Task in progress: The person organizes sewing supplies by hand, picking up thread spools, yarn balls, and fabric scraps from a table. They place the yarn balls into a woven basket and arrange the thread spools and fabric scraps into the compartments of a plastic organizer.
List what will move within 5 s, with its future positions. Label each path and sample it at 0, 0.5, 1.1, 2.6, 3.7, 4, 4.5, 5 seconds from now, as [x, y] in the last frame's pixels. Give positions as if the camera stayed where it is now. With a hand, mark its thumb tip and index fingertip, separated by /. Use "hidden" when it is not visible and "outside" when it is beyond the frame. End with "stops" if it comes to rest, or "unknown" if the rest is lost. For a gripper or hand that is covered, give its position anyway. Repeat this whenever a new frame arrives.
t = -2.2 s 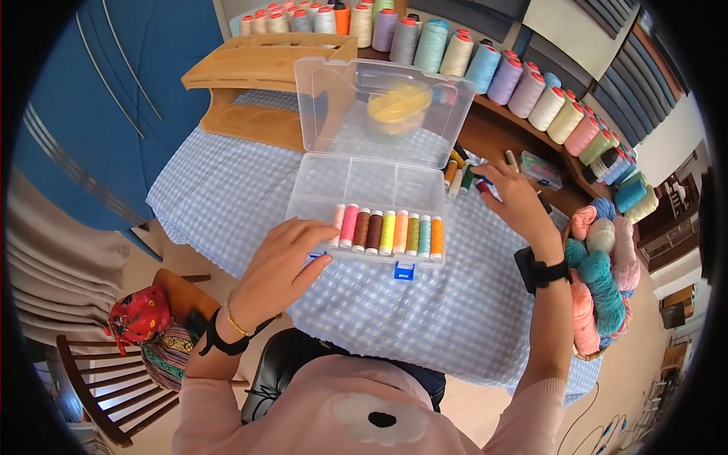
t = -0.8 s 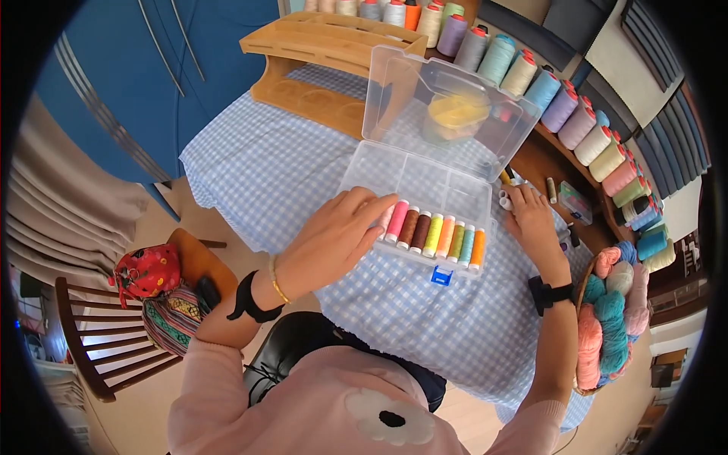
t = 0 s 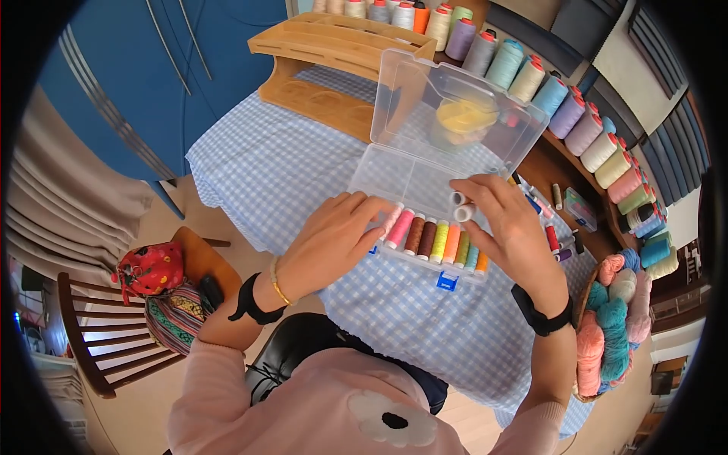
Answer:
white thread spool: [465, 213] [374, 219] [379, 215] stops
orange-brown thread spool: [460, 198] [361, 210] [363, 209] stops
royal blue thread spool: hidden [525, 202] hidden [497, 203] [352, 204] [354, 202] [357, 207] [357, 208]
maroon thread spool: hidden [526, 219] hidden [508, 223] [380, 201] [395, 206] [484, 201] [490, 209]
left hand: [373, 232]/[387, 211] [343, 248]/[355, 234] [348, 242]/[364, 217] [351, 238]/[364, 206] [341, 244]/[349, 220] [346, 243]/[354, 212] [346, 244]/[358, 214] [413, 268]/[439, 235]
right hand: [468, 224]/[460, 188] [389, 217]/[365, 200] [496, 220]/[480, 196] [506, 231]/[515, 203] [404, 204]/[387, 193] [417, 203]/[400, 193] [501, 200]/[490, 194] [534, 213]/[523, 200]

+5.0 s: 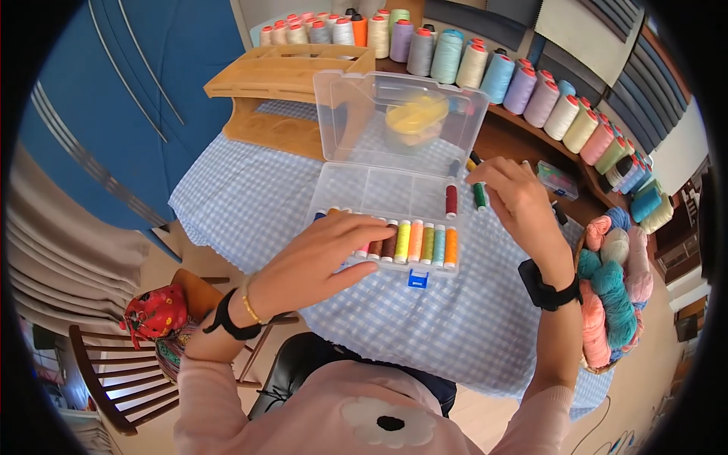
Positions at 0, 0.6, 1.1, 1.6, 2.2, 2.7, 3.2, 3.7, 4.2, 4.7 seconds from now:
mustard thread spool: [471, 167] [471, 167] [473, 168] [448, 202] [443, 202] stops
black thread spool: [478, 161] [478, 161] [476, 161] [440, 190] [430, 209] [429, 200] stops
light grey thread spool: hidden hidden hidden hidden [507, 165] [508, 162] [509, 159] [466, 181] [419, 204] [417, 198]
light pink thread spool: [511, 187] [511, 187] [511, 187] [511, 187] [511, 187] [514, 179] [519, 169] [422, 208] [432, 189] [429, 201]
left hand: [370, 272]/[390, 236] [438, 255]/[450, 208] [417, 290]/[427, 226] [407, 282]/[407, 224] [401, 289]/[405, 227] [396, 292]/[404, 227] stops
right hand: [491, 194]/[475, 184] [482, 189]/[482, 162] [476, 175]/[482, 164] [465, 207]/[458, 191] [445, 205]/[429, 198] [508, 189]/[503, 168] [514, 173]/[509, 150] [433, 203]/[409, 197] [441, 209]/[415, 194] [437, 209]/[417, 197]

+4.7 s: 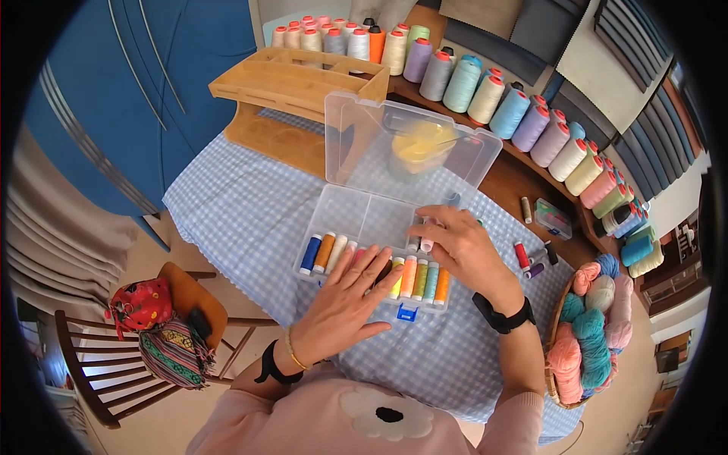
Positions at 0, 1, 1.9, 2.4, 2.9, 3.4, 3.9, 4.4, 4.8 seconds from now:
light pink thread spool: [427, 237] [375, 214] stops
green thread spool: [473, 232] [473, 232] [477, 244] [469, 247] [389, 226] stops
dark navy thread spool: [453, 199] [453, 199] [474, 239] [470, 241] [388, 217] [402, 223] [400, 222] [405, 234] [405, 224]
bright red thread spool: [521, 255] [521, 255] [521, 255] [521, 255] [521, 255] [519, 253] [513, 251] [511, 243] [517, 210]
right hand: [434, 248]/[417, 235] [503, 217]/[498, 198] [489, 242]/[478, 230] [478, 250]/[470, 233] [435, 229]/[415, 210] [524, 265]/[528, 251] [524, 255]/[522, 247] [519, 249]/[518, 240] [522, 214]/[524, 202]

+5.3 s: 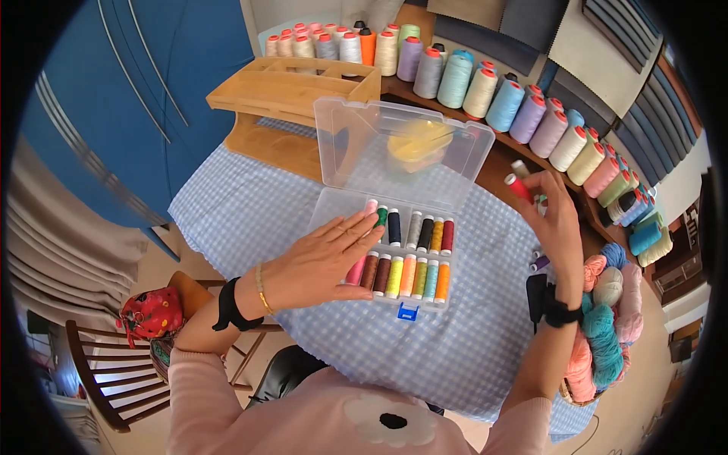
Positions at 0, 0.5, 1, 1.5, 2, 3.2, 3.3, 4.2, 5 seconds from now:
bright red thread spool: [519, 188] [430, 221] [396, 229] [391, 232] [386, 238] [432, 262] [423, 248] [349, 223] [351, 220]
khaki thread spool: [522, 172] [430, 200] [386, 209] [381, 216] [375, 230] hidden hidden [378, 226] [378, 226]
left hand: [368, 299]/[376, 226] [382, 298]/[391, 228] [354, 293]/[361, 229] [360, 291]/[370, 234] [356, 284]/[366, 223] [420, 272]/[424, 249] [413, 256]/[415, 234] [357, 238]/[349, 223] [354, 235]/[351, 218]
right hand: [522, 203]/[527, 186] [441, 235]/[439, 214] [414, 232]/[403, 217] [410, 231]/[392, 219] [399, 233]/[378, 222] [439, 283]/[444, 257] [480, 255]/[490, 224] [542, 229]/[555, 231] [540, 258]/[538, 237]

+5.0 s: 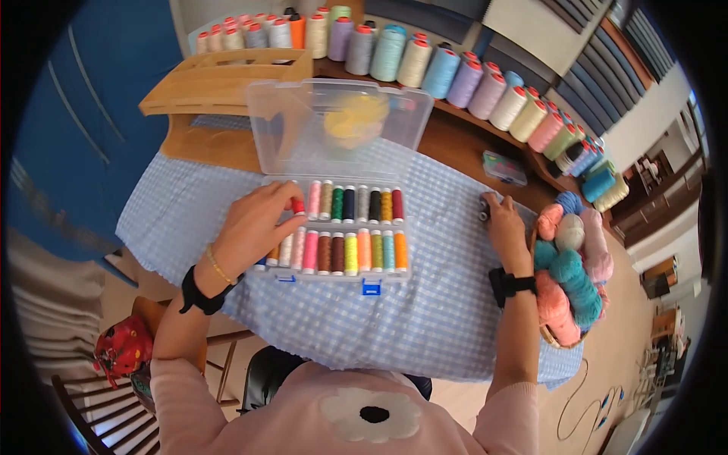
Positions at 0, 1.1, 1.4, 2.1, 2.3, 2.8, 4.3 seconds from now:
bright red thread spool: [297, 204] [287, 195] [272, 192] [268, 184] [268, 193] stops
grey thread spool: [483, 204] [300, 188] [282, 200] [276, 197] [275, 201] hidden hidden
purple thread spool: [485, 216] [328, 209] [316, 208] [312, 187] [296, 201] [297, 201] [289, 196]
dark brown thread spool: hidden hidden [320, 186] [302, 174] [297, 171] [322, 192] [301, 199]
left hand: [302, 218]/[297, 202] [280, 218]/[286, 199] [266, 210]/[267, 189] [275, 225]/[281, 202] [269, 226]/[276, 201] [278, 230]/[288, 203] [298, 249]/[299, 194]
right hand: [494, 215]/[488, 196] [337, 208]/[299, 193] [325, 210]/[290, 200] [318, 196]/[288, 179] [298, 182]/[277, 165] [325, 199]/[299, 179] [399, 203]/[384, 179]

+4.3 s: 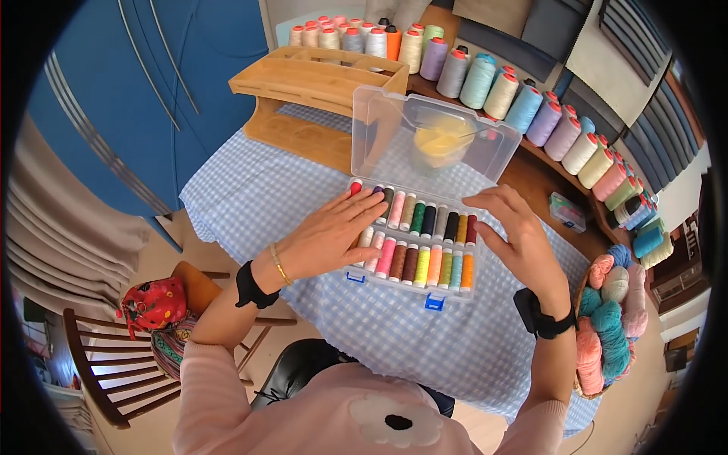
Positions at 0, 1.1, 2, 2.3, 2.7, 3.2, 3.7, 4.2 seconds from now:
clear plastic organizer box: [419, 191] [419, 191] [403, 232] stops
left hand: [375, 252]/[386, 201] [365, 227]/[360, 158] [345, 279]/[323, 214] [340, 280]/[333, 222] [354, 278]/[365, 233] [358, 287]/[367, 234] stops
right hand: [482, 227]/[473, 203] [482, 276]/[508, 209] [463, 310]/[499, 253] [450, 324]/[478, 262] [449, 323]/[479, 261] [447, 323]/[480, 260] [435, 309]/[455, 255] [441, 300]/[455, 252]

